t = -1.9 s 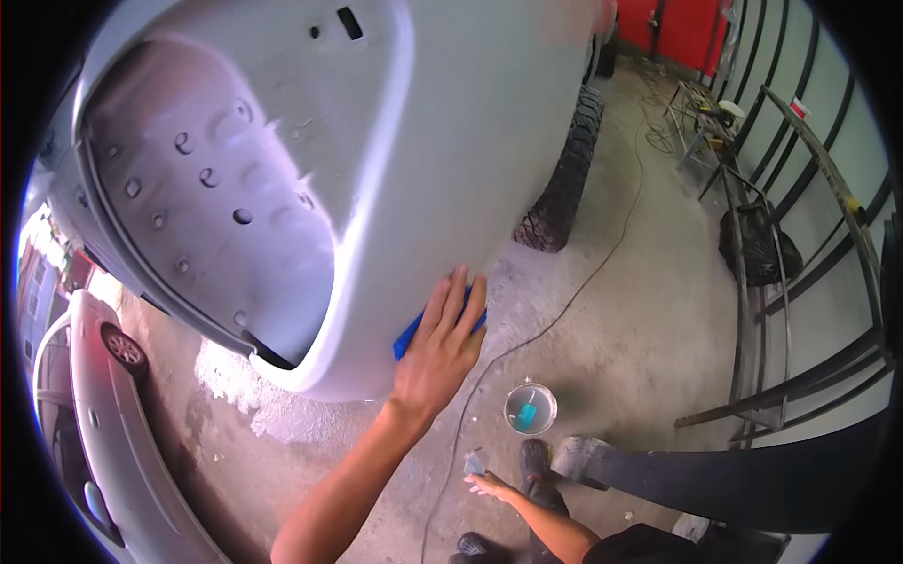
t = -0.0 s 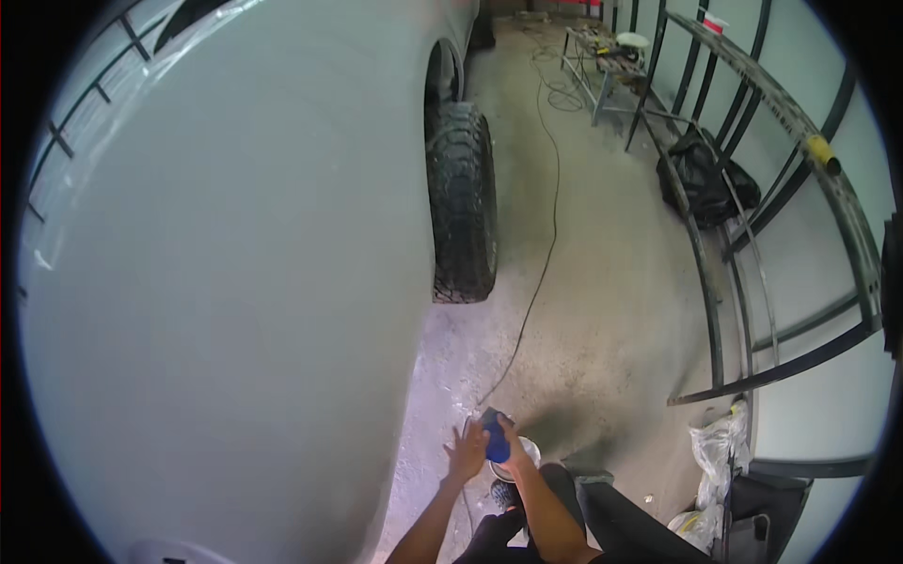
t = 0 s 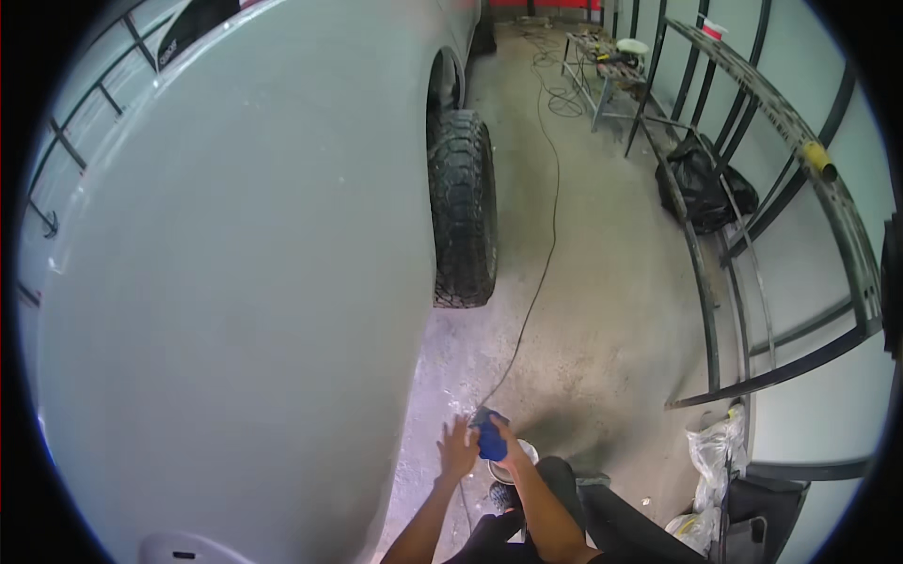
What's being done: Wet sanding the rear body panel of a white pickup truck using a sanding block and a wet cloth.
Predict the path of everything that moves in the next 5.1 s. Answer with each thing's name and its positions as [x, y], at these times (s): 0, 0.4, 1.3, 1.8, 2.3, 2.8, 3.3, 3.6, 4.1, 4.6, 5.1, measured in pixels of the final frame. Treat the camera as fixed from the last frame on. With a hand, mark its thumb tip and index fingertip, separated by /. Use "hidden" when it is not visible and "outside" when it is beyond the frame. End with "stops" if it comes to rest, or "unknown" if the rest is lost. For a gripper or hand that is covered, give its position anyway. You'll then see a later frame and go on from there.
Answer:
blue wet cloth: [491, 439] [485, 417] [473, 442] [473, 391] [487, 142] [211, 72] [111, 156] [175, 68] outside stops
small yellow-grey sanding block: [481, 416] [465, 406] [447, 443] [420, 435] [351, 409] [113, 242] [130, 222] [205, 105] [125, 186] [243, 64] [241, 58]
left hand: [480, 433]/[463, 417] [445, 407]/[451, 407] [431, 441]/[442, 431] [477, 391]/[490, 385] [474, 145]/[508, 150] [200, 192]/[150, 251] [144, 193]/[97, 220] [227, 100]/[180, 116] [161, 158]/[124, 193] [248, 66]/[212, 64] [258, 63]/[225, 54]
right hand: [493, 417]/[481, 429] [467, 406]/[467, 415] [463, 434]/[462, 434] [468, 394]/[472, 384] [463, 159]/[484, 150] [207, 86]/[199, 55] [125, 143]/[102, 167] [185, 64]/[160, 76] [275, 2]/[258, 3] [270, 3]/[253, 12] [265, 6]/[255, 8]

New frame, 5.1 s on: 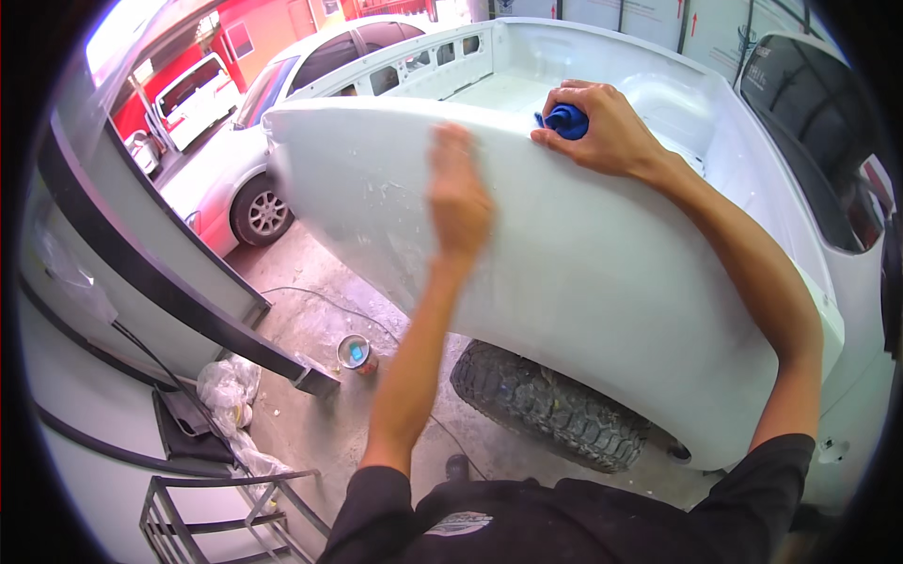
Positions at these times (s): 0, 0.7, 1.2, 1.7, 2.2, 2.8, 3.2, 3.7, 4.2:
blue wet cloth: [567, 121] [417, 97] [588, 124] [580, 121] [568, 117] [560, 113] [560, 115] [546, 113] [559, 120]
small yellow-grey sanding block: [457, 147] [501, 161] [364, 124] [455, 163] [373, 123] [394, 130] [499, 163] [355, 124] [437, 150]
left hand: [461, 165]/[451, 131] [497, 170]/[481, 137] [416, 141]/[405, 114] [436, 159]/[432, 126] [382, 130]/[373, 109] [426, 145]/[418, 119] [473, 162]/[465, 132] [381, 142]/[378, 124] [424, 148]/[418, 125]
right hand: [536, 131]/[552, 119] [423, 104]/[424, 96] [567, 137]/[582, 126] [545, 130]/[575, 122] [537, 128]/[564, 122] [533, 125]/[554, 117] [532, 127]/[547, 114] [525, 125]/[536, 107] [539, 130]/[552, 117]

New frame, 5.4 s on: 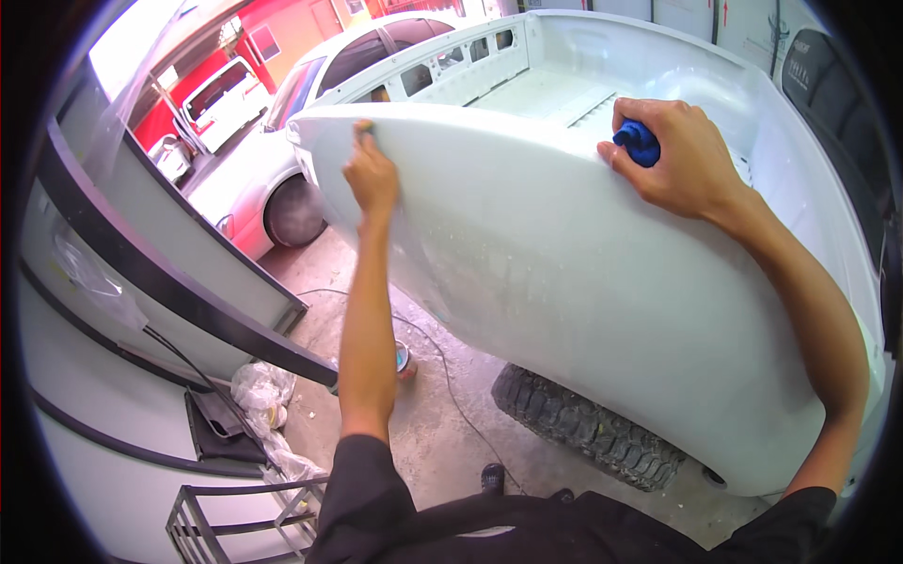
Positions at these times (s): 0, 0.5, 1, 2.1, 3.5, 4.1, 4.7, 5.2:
blue wet cloth: [638, 142] [639, 134] [628, 125] [605, 118] [619, 125] [620, 124] [626, 137] [634, 131]
small yellow-grey sanding block: [364, 131] [408, 144] [565, 251] [464, 168] [586, 203] [468, 134] [406, 133] [461, 188]
left hand: [381, 136]/[375, 119] [422, 162]/[412, 142] [541, 240]/[534, 204] [501, 192]/[485, 165] [555, 195]/[551, 162] [510, 155]/[500, 127] [444, 151]/[438, 133] [488, 214]/[476, 183]
right hand: [613, 146]/[636, 139] [609, 140]/[634, 132] [608, 143]/[611, 110] [591, 130]/[608, 117] [605, 138]/[607, 109] [606, 138]/[609, 116] [614, 139]/[621, 128] [616, 138]/[618, 119]

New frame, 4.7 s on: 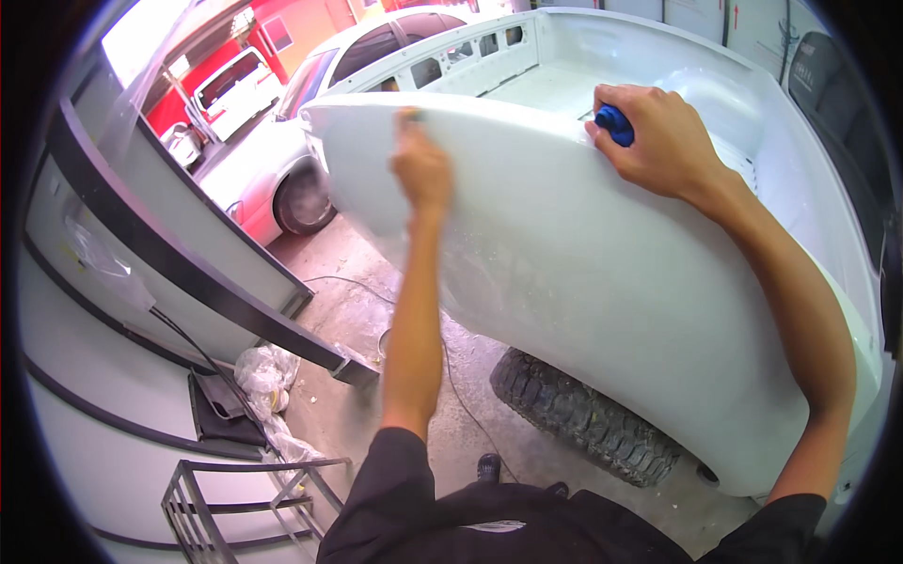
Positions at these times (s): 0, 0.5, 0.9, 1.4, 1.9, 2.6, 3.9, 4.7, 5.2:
blue wet cloth: [615, 124] [624, 119] [621, 120] [609, 111] [618, 114] [609, 114] [618, 116] [614, 115] [603, 108]
small yellow-grey sanding block: [411, 120] [460, 172] [557, 236] [449, 172] [567, 229] [576, 217] [436, 172] [575, 264] [458, 171]
left hand: [446, 137]/[441, 121] [485, 197]/[475, 167] [523, 225]/[514, 192] [506, 212]/[496, 177] [545, 226]/[541, 191] [560, 217]/[557, 186] [446, 189]/[439, 171] [565, 263]/[556, 222] [482, 195]/[478, 174]

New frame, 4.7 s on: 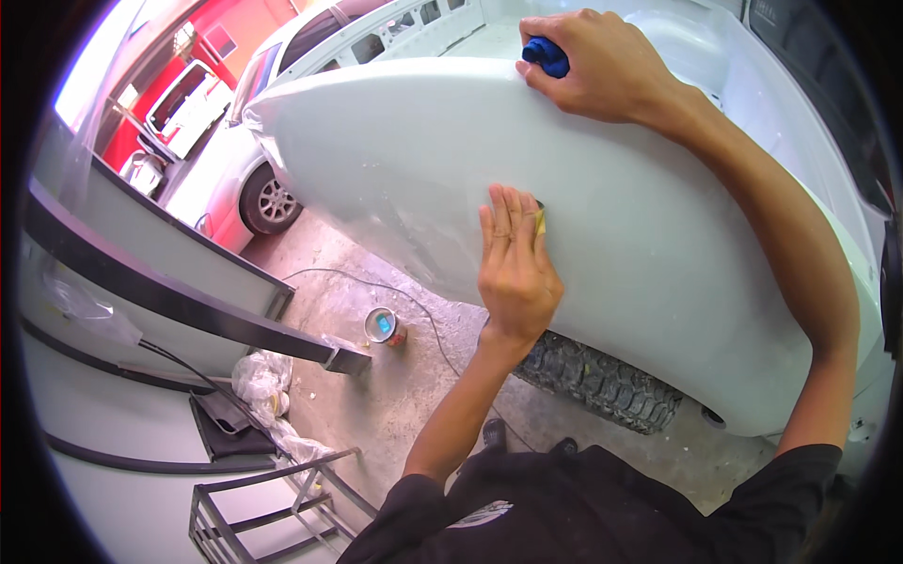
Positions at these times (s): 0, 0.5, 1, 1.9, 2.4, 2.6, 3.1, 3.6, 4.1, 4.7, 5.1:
blue wet cloth: [546, 56] [532, 51] [521, 48] [536, 59] [549, 58] [555, 61] [561, 62] [569, 68] [557, 64] [559, 62] [550, 67]
small yellow-grey sanding block: [528, 217] [393, 143] [504, 196] [337, 140] [327, 139] [332, 143] [334, 142] [354, 146] [300, 125] [311, 106] [298, 112]
left hand: [517, 218]/[500, 177] [421, 162]/[415, 142] [485, 193]/[473, 163] [350, 142]/[350, 129] [332, 147]/[334, 145] [336, 142]/[339, 136] [345, 150]/[340, 149] [365, 151]/[353, 128] [305, 124]/[307, 125] [321, 105]/[322, 100] [304, 116]/[302, 115]
right hand: [538, 69]/[558, 63] [536, 68]/[548, 58] [531, 66]/[543, 56] [524, 65]/[536, 53] [533, 67]/[549, 56] [541, 69]/[554, 58] [540, 67]/[553, 55] [550, 73]/[563, 61] [538, 70]/[557, 60] [540, 66]/[556, 56] [535, 76]/[540, 59]

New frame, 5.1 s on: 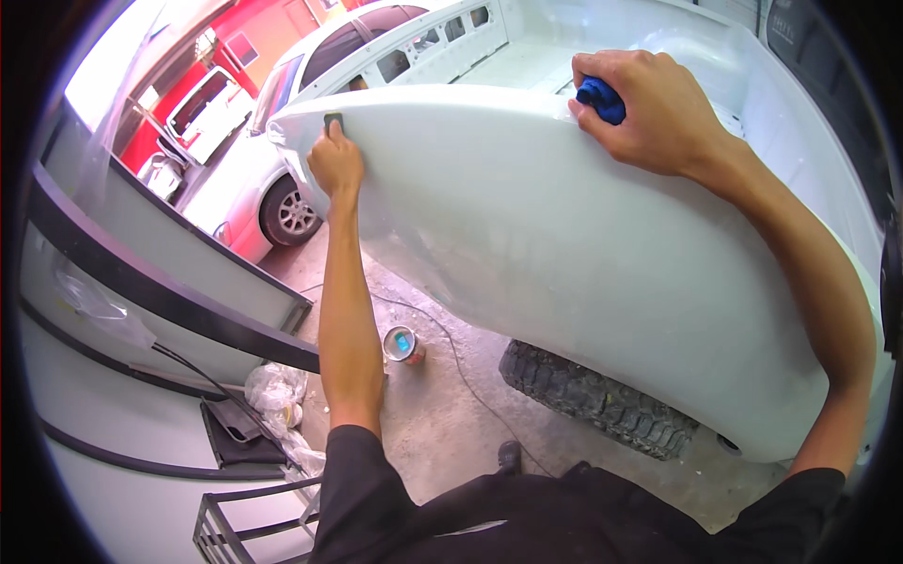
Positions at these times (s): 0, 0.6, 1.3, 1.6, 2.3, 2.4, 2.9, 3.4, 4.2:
small yellow-grey sanding block: [333, 125] [366, 107] [425, 145] [454, 186] [408, 174] [440, 178] [345, 153] [423, 181] [532, 225]
left hand: [339, 131]/[337, 129] [373, 107]/[372, 98] [425, 151]/[423, 131] [438, 182]/[423, 155] [415, 177]/[406, 160] [443, 186]/[430, 162] [354, 148]/[356, 147] [429, 187]/[415, 163] [535, 228]/[526, 203]
right hand: [586, 108]/[591, 89] [595, 100]/[601, 87] [598, 107]/[606, 93] [598, 105]/[605, 91] [597, 109]/[605, 96] [602, 110]/[610, 97] [584, 106]/[598, 96] [590, 106]/[601, 95] [586, 99]/[602, 89]

